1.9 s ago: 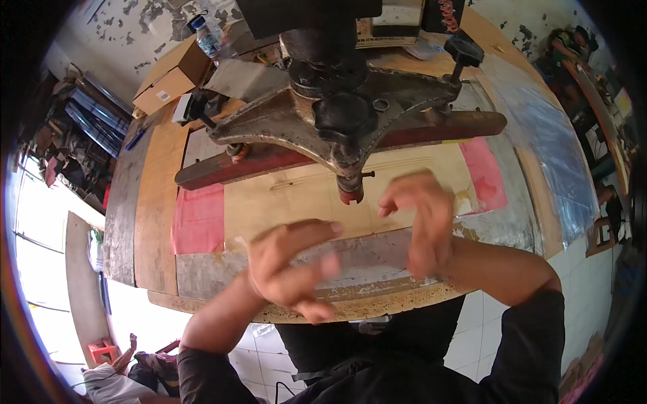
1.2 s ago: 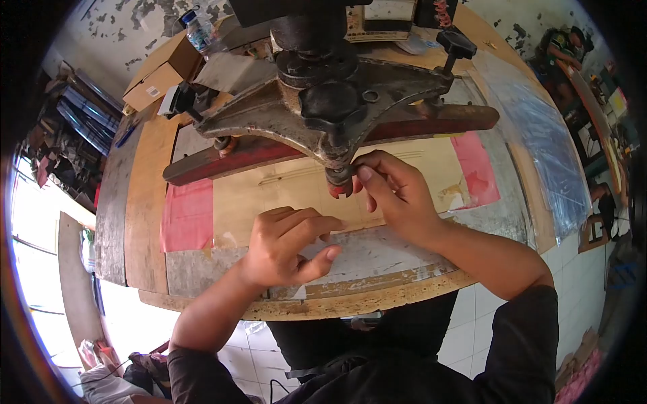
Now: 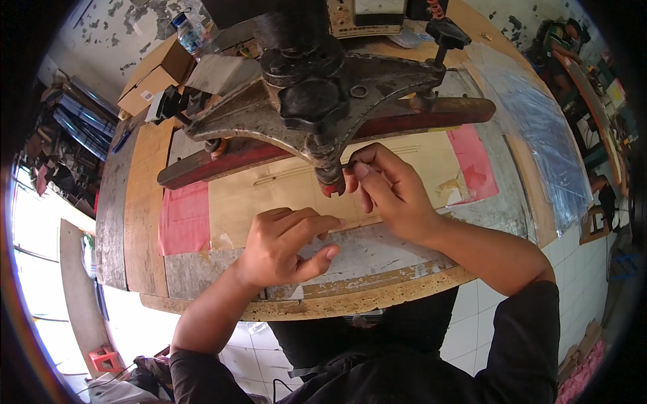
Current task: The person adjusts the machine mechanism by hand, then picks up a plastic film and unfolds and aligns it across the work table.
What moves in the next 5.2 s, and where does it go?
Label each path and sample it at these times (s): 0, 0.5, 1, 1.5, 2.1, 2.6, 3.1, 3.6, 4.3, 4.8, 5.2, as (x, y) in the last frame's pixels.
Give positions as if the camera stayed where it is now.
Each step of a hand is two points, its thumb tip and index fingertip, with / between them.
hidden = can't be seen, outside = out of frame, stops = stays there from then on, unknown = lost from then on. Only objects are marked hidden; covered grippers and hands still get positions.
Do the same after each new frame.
left hand: (332, 245)/(336, 224) (336, 247)/(338, 226) (335, 250)/(335, 229) (336, 251)/(337, 232) (325, 233)/(327, 217) (321, 219)/(319, 198) (318, 220)/(320, 200) (324, 222)/(324, 201) (322, 224)/(324, 206) stops

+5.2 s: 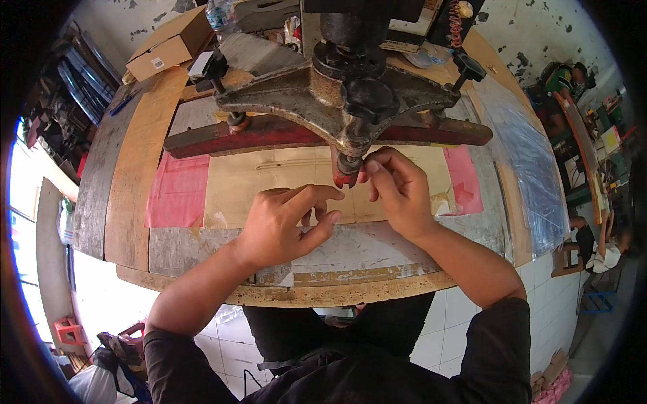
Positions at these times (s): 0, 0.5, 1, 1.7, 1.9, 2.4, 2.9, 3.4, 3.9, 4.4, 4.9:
right hand: (369, 165)/(361, 171) (369, 162)/(363, 168) (371, 162)/(361, 176) (370, 166)/(358, 175) (373, 162)/(361, 174) (371, 164)/(358, 176) (371, 164)/(357, 174) (370, 166)/(358, 170) (370, 170)/(367, 159) stops

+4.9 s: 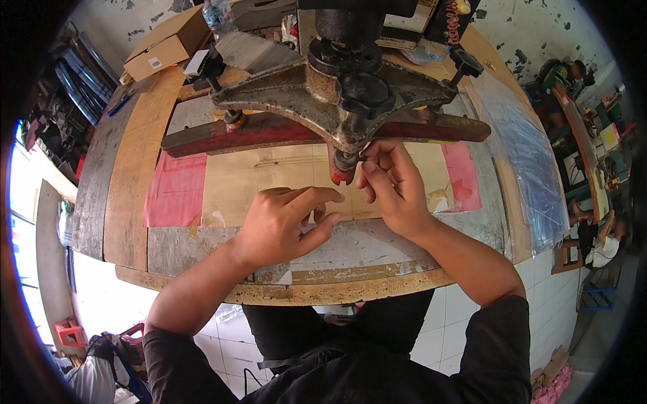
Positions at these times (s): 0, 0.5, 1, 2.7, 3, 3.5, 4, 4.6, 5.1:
left hand: (327, 219)/(335, 199) (326, 219)/(334, 199) (326, 219)/(334, 199) (326, 220)/(334, 200) (327, 219)/(334, 201) (331, 223)/(335, 205) (337, 239)/(337, 232) (348, 241)/(346, 233) (345, 237)/(343, 229)
right hand: (366, 165)/(365, 160) (363, 167)/(365, 157) (365, 163)/(361, 165) (364, 164)/(363, 161) (365, 163)/(363, 163) (366, 162)/(364, 161) (504, 187)/(509, 177) (535, 215)/(541, 207) (540, 204)/(543, 202)

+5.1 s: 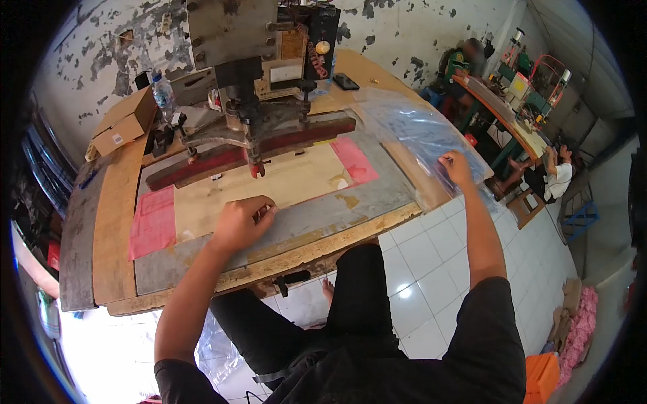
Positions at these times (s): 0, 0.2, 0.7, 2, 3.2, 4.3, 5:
clear plastic film sheet: (425, 139) (425, 136) (421, 147) (281, 257) (281, 261) (280, 264) (277, 282)
left hand: (272, 212)/(270, 208) (270, 211)/(269, 208) (272, 212)/(271, 208) (226, 238)/(223, 237) (235, 251)/(224, 252) (225, 247)/(214, 251) (218, 249)/(212, 253)
right hand: (441, 159)/(443, 157) (447, 148)/(449, 148) (430, 153)/(435, 153) (341, 207)/(332, 189) (330, 219)/(327, 206) (351, 235)/(331, 216) (307, 261)/(295, 254)

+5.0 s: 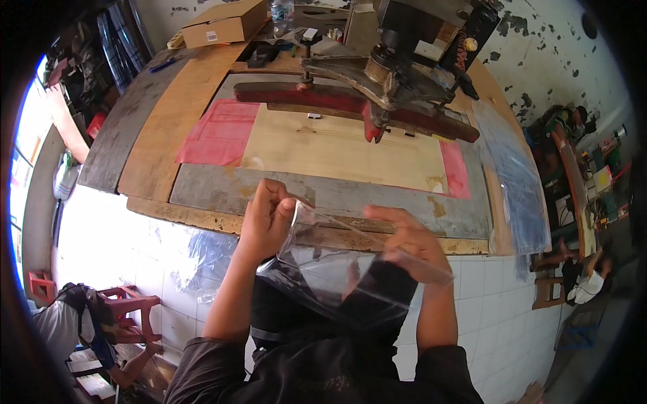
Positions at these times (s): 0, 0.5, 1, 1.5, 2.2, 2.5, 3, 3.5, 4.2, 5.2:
clear plastic film sheet: (344, 265) (339, 272) (358, 265) (373, 270) (372, 265) (358, 274) (336, 299) (337, 293) (340, 281) (330, 271)
left hand: (292, 198)/(280, 198) (295, 203)/(288, 202) (262, 194)/(243, 194) (285, 251)/(274, 225) (284, 232)/(284, 228) (294, 257)/(296, 262) (290, 270)/(288, 294) (290, 261)/(284, 291) (283, 247)/(285, 280) (251, 222)/(264, 259)
right hand: (389, 260)/(379, 245) (386, 280)/(376, 247) (518, 257)/(509, 261) (515, 270)/(521, 272) (521, 277)/(526, 276) (505, 386)/(516, 375) unknown

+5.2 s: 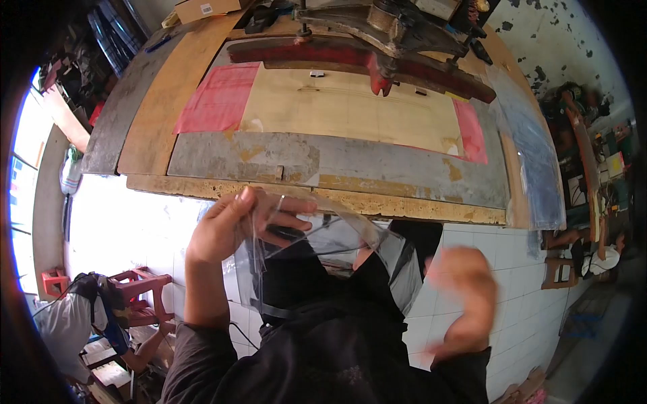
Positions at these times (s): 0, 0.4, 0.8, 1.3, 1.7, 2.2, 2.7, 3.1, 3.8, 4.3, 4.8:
clear plastic film sheet: (334, 237) (334, 238) (362, 259) (379, 257) (381, 249) (388, 254) (374, 265) (365, 260) (375, 285) (376, 292) (378, 293)
left hand: (244, 185)/(260, 226) (245, 179)/(257, 219) (275, 183)/(275, 226) (292, 206)/(306, 212) (302, 216)/(335, 220) (300, 193)/(302, 237) (307, 242)/(317, 277) (316, 226)/(342, 255) (345, 266)/(349, 276) (384, 278)/(386, 272) (379, 263)/(387, 257)
right hand: (409, 340)/(435, 284) (447, 254)/(448, 248) (483, 261)/(481, 274) (511, 259)/(497, 274) (522, 234)/(506, 254) (512, 252)/(503, 267) (487, 257)/(489, 248) (405, 271)/(420, 260) (451, 266)/(443, 262) (378, 283)/(393, 245) (391, 269)/(399, 241)

